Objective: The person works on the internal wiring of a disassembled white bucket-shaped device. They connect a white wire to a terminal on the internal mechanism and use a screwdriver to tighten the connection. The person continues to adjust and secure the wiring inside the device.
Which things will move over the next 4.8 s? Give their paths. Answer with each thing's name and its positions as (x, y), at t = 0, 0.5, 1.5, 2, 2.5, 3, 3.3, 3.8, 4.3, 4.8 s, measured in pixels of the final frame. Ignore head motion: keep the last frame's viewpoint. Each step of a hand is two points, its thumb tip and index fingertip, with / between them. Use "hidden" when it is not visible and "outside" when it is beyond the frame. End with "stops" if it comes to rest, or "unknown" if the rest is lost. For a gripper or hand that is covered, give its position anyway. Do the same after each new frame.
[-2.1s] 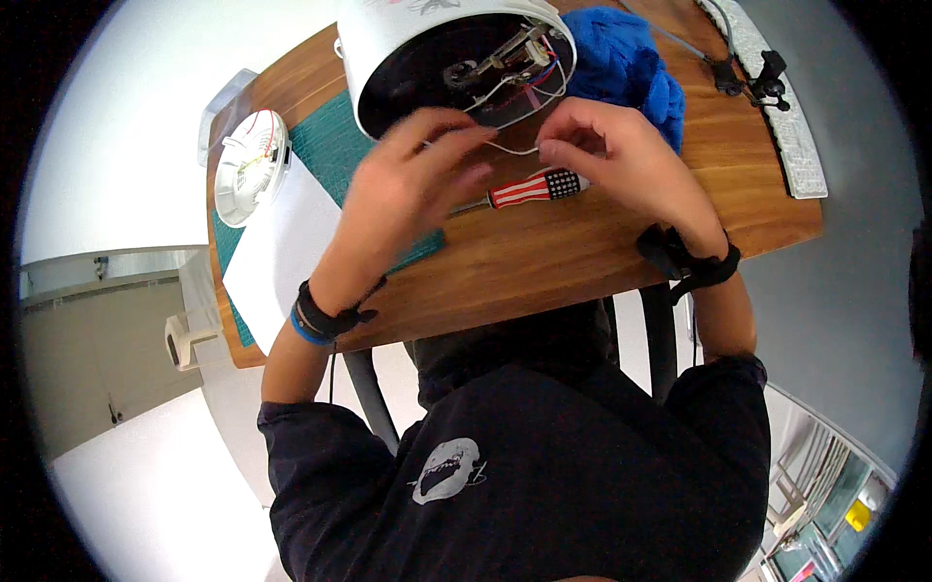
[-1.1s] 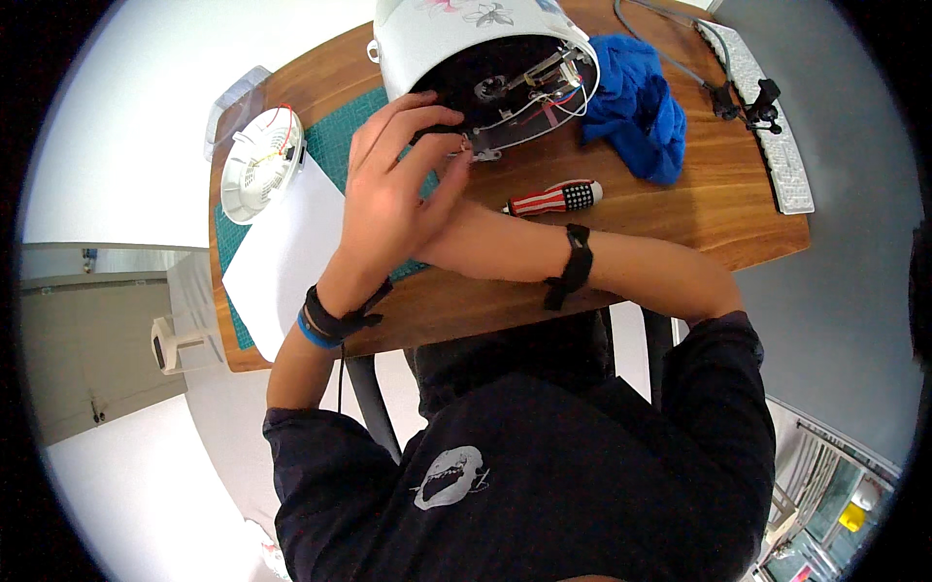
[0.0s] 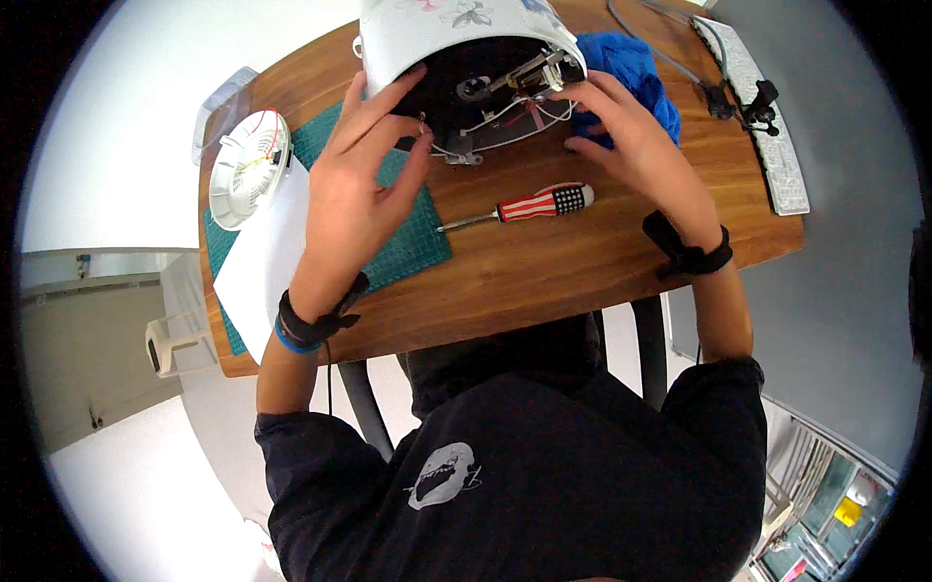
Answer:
white bucket-shaped cooker body: (472, 70) (460, 50) (464, 77) stops
white wire with ring terminal: (430, 143) (410, 90) (373, 20) (434, 112) (429, 95) hidden hidden hidden hidden hidden
red wire with ring terminal: (545, 108) (545, 108) (545, 108) (545, 108) (543, 146) (550, 138) (556, 137) hidden hidden hidden
left hand: (421, 138)/(411, 133) (396, 79)/(391, 71) (360, 34)/(376, 17) (396, 131)/(426, 96) (432, 135)/(445, 113) (455, 121)/(453, 112) (465, 122)/(452, 113) (471, 116)/(451, 112) stops
right hand: (574, 136)/(566, 99) (587, 82)/(563, 68) (615, 109)/(585, 64) (574, 138)/(567, 112) (505, 146)/(509, 128) (506, 139)/(498, 122) (508, 137)/(505, 122) (515, 140)/(512, 124) (510, 143)/(509, 124) (509, 145)/(515, 129)

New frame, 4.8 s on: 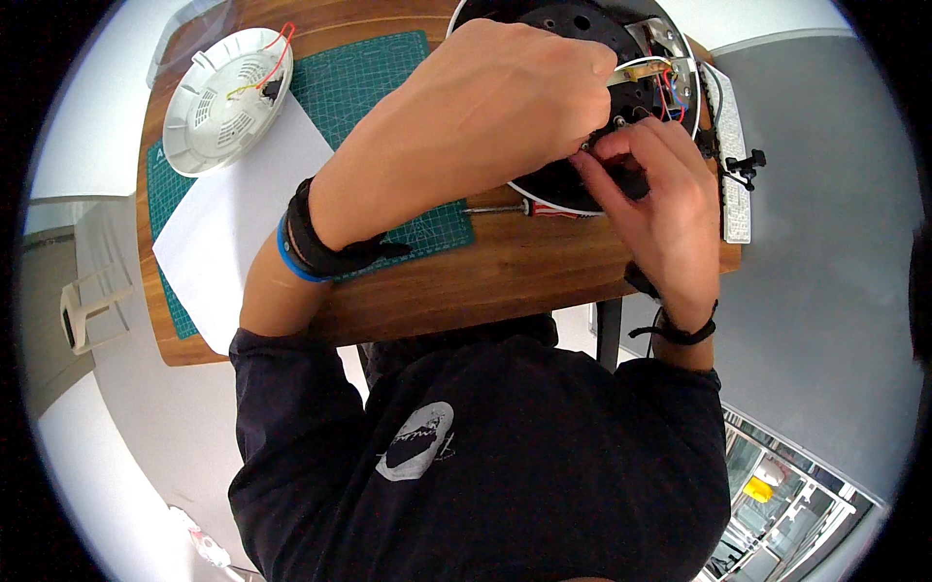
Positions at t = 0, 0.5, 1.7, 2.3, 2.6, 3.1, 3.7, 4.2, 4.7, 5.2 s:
left hand: (570, 122)/(555, 111) (573, 123)/(556, 111) (584, 112)/(563, 106) (588, 114)/(562, 107) (587, 112)/(564, 103) (582, 117)/(555, 108) (578, 116)/(548, 111) (574, 125)/(553, 114) (572, 127)/(553, 115) (558, 124)/(555, 110)
right hand: (589, 161)/(609, 154) (588, 159)/(608, 146) (583, 155)/(605, 145) (586, 154)/(607, 145) (589, 155)/(606, 145) (589, 155)/(604, 143) (589, 156)/(604, 144) (592, 161)/(599, 142) (588, 169)/(593, 150) (587, 207)/(594, 191)

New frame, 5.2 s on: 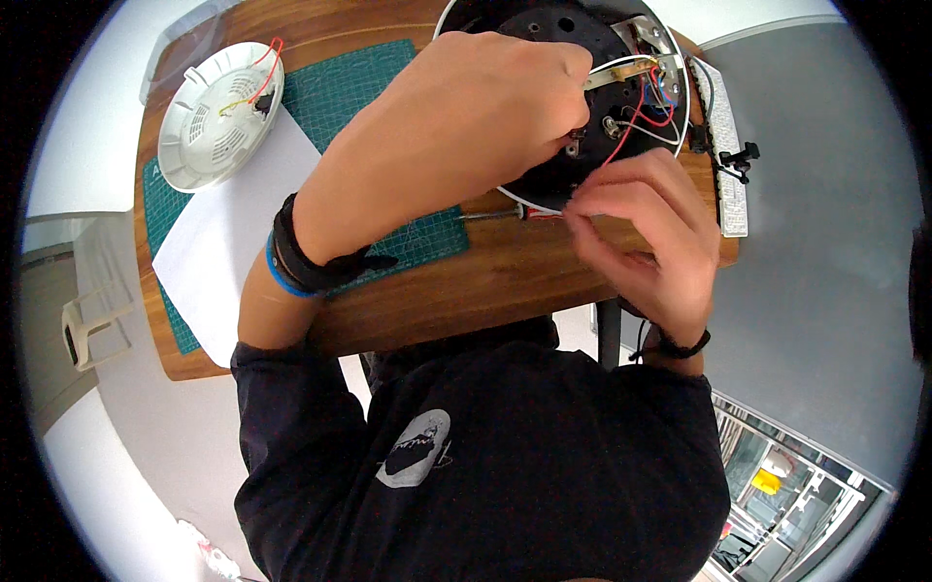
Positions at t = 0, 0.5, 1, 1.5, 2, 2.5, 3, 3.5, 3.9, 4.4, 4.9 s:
white wire with ring terminal: hidden hidden hidden (551, 108) (514, 133) (519, 128) (520, 133) (539, 137) (553, 125) (569, 99) (563, 106)
red wire with ring terminal: (615, 151) (571, 162) (570, 162) (565, 159) (588, 163) (599, 156) (595, 161) (594, 161) (595, 158) (629, 139) (628, 142)
left hand: (550, 129)/(546, 115) (550, 131)/(552, 118) (551, 126)/(555, 116) (551, 126)/(541, 106) (539, 147)/(537, 133) (539, 140)/(551, 123) (538, 144)/(547, 126) (532, 151)/(553, 133) (553, 143)/(579, 126) (590, 121)/(603, 103) (599, 129)/(612, 114)
right hand: (582, 211)/(588, 196) (589, 185)/(596, 168) (596, 177)/(588, 152) (588, 175)/(593, 156) (609, 169)/(617, 157) (630, 179)/(624, 153) (634, 183)/(623, 156) (632, 177)/(622, 156) (634, 174)/(625, 151) (648, 151)/(662, 130) (628, 159)/(645, 135)

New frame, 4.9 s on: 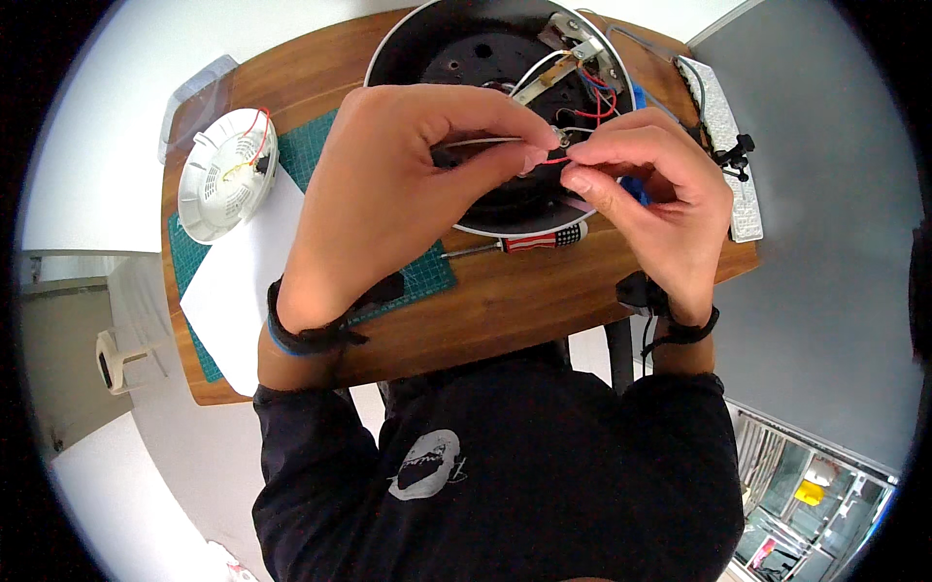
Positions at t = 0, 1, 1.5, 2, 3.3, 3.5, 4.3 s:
white wire with ring terminal: (484, 140) (501, 159) (507, 174) (508, 167) (518, 187) (520, 188) (525, 192)
red wire with ring terminal: (558, 160) (575, 169) (572, 168) (569, 167) hidden hidden hidden
left hand: (523, 154)/(535, 136) (541, 172)/(549, 156) (546, 187)/(555, 166) (537, 187)/(557, 156) (535, 203)/(587, 132) (542, 202)/(595, 136) (555, 203)/(582, 126)
right hand: (563, 177)/(572, 149) (571, 185)/(580, 166) (571, 174)/(585, 159) (569, 178)/(581, 159) (561, 198)/(569, 179) (566, 192)/(572, 175) (568, 189)/(570, 162)

